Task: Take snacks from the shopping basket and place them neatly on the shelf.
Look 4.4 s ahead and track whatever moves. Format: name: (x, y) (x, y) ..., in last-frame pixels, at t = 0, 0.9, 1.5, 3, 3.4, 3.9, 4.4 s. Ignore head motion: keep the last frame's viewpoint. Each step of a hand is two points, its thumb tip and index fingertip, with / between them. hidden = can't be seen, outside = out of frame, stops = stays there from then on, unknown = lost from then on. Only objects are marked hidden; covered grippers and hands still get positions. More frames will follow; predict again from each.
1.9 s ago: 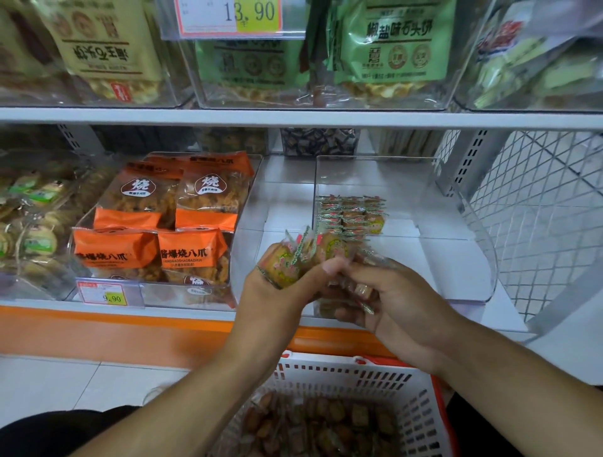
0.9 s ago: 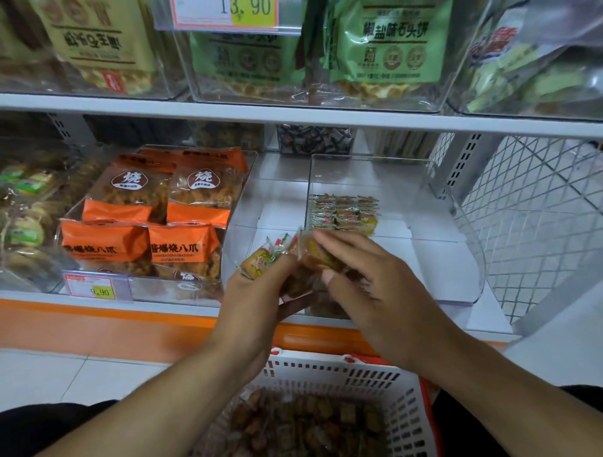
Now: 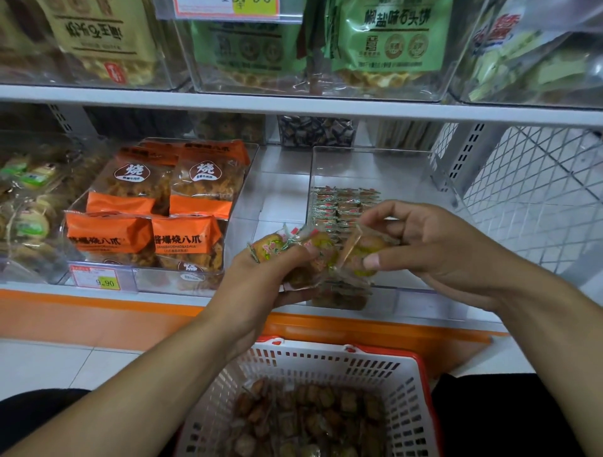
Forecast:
small wrapped snack cakes: (361, 254) (387, 215) (372, 226) hidden hidden hidden hidden
small wrapped snack cakes: (294, 254) (327, 254) (336, 254) (334, 238) (330, 241) (335, 232) (329, 219)
left hand: (315, 253)/(320, 250) (355, 253)/(351, 253) (361, 260)/(361, 250) (326, 255)/(319, 222) (311, 234)/(328, 238) (300, 228)/(324, 223) (300, 223)/(314, 210)
right hand: (373, 270)/(360, 232) (388, 233)/(384, 199) (373, 227)/(385, 193) (351, 237)/(339, 225) (345, 241)/(347, 223) (368, 228)/(354, 204) (358, 223)/(344, 217)

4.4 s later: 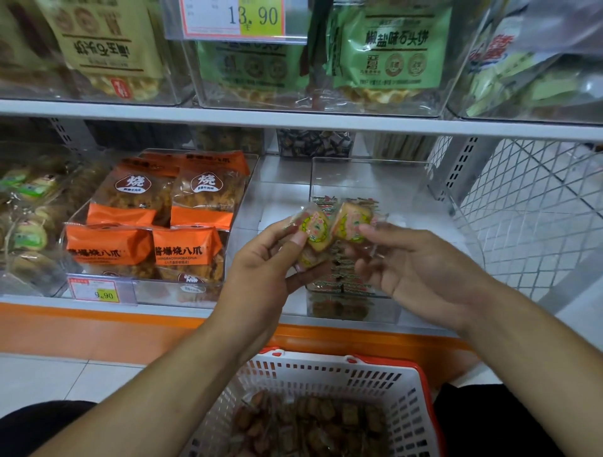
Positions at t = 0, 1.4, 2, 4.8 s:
small wrapped snack cakes: (332, 231) (375, 229) (373, 254) (378, 270)
left hand: (302, 234)/(316, 221) (337, 279)/(348, 224) (365, 332)/(379, 278) (332, 358)/(343, 368)
right hand: (360, 234)/(347, 228) (370, 249)/(373, 222) (380, 259)/(389, 218) (322, 399)/(317, 387)

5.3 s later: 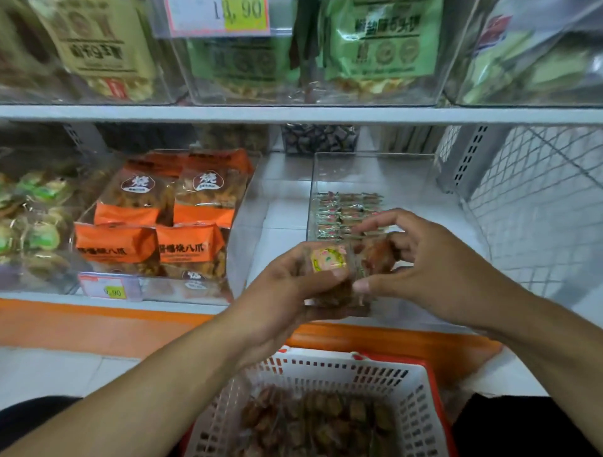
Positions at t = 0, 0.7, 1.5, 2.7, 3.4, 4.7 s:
small wrapped snack cakes: (344, 269) (325, 270) (333, 261) (342, 282) (339, 266) (383, 268)
left hand: (344, 277)/(345, 258) (316, 264)/(334, 258) (320, 264)/(335, 265) (331, 301)/(336, 247) (303, 250)/(319, 236) (367, 321)/(372, 260)
right hand: (354, 291)/(354, 230) (350, 267)/(331, 251) (351, 258)/(339, 220) (371, 302)/(340, 263) (356, 280)/(328, 257) (399, 282)/(372, 255)

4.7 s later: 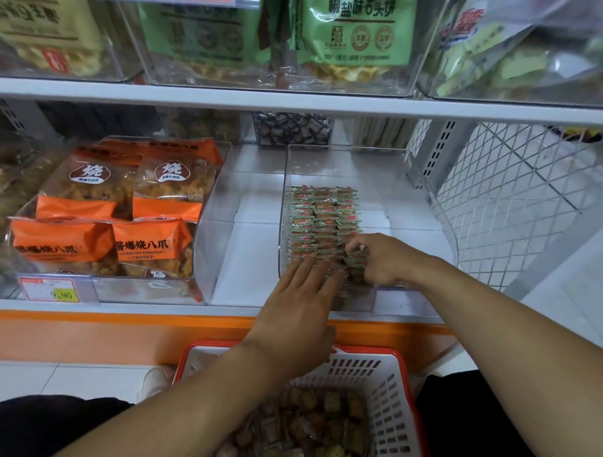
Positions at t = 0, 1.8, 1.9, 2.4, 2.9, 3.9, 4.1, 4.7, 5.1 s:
small wrapped snack cakes: hidden hidden hidden outside outside (341, 255) (338, 255) (354, 262) (337, 288)
small wrapped snack cakes: hidden hidden hidden hidden outside (331, 322) (325, 316) (302, 308) (282, 288)
left hand: (341, 316)/(347, 255) outside outside unknown
right hand: (372, 276)/(346, 249) outside outside outside outside (327, 255)/(336, 235) (327, 255)/(335, 235) (338, 277)/(344, 254) (320, 308)/(331, 278)

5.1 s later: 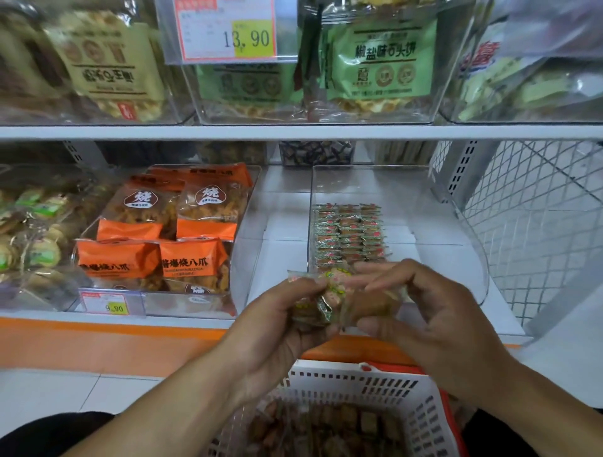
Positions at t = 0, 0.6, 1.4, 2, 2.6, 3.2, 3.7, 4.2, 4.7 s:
small wrapped snack cakes: (369, 303) (362, 284) (352, 299) (422, 261) (389, 293) (387, 298) hidden hidden hidden
small wrapped snack cakes: (316, 303) (316, 301) (305, 294) (323, 300) (324, 303) (323, 299) (347, 287) (338, 279) (340, 285)
left hand: (330, 287)/(338, 287) (329, 293)/(331, 288) (343, 287)/(331, 281) (334, 277)/(346, 281) (329, 278)/(340, 281) (317, 274)/(341, 281) (321, 279)/(339, 269) (329, 278)/(306, 227) (328, 266)/(337, 242)
right hand: (354, 323)/(363, 294) (369, 291)/(361, 258) (364, 312)/(344, 291) (415, 283)/(414, 254) (405, 295)/(393, 292) (399, 295)/(393, 294) (344, 284)/(346, 261) (358, 296)/(348, 276) (343, 306)/(333, 267)

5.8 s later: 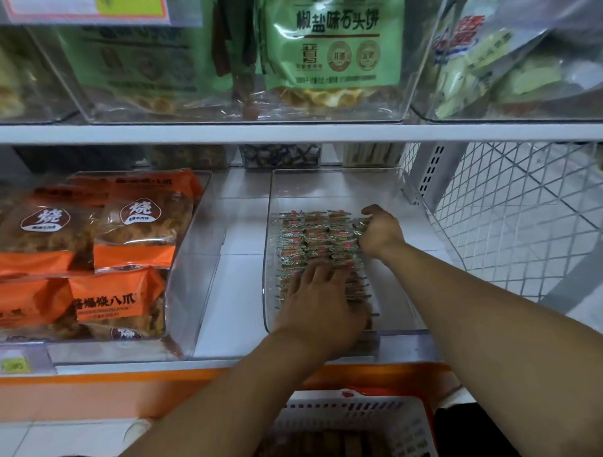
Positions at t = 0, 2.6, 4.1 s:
left hand: (366, 300)/(351, 260) outside/(315, 450) outside
right hand: (364, 239)/(365, 212) outside outside

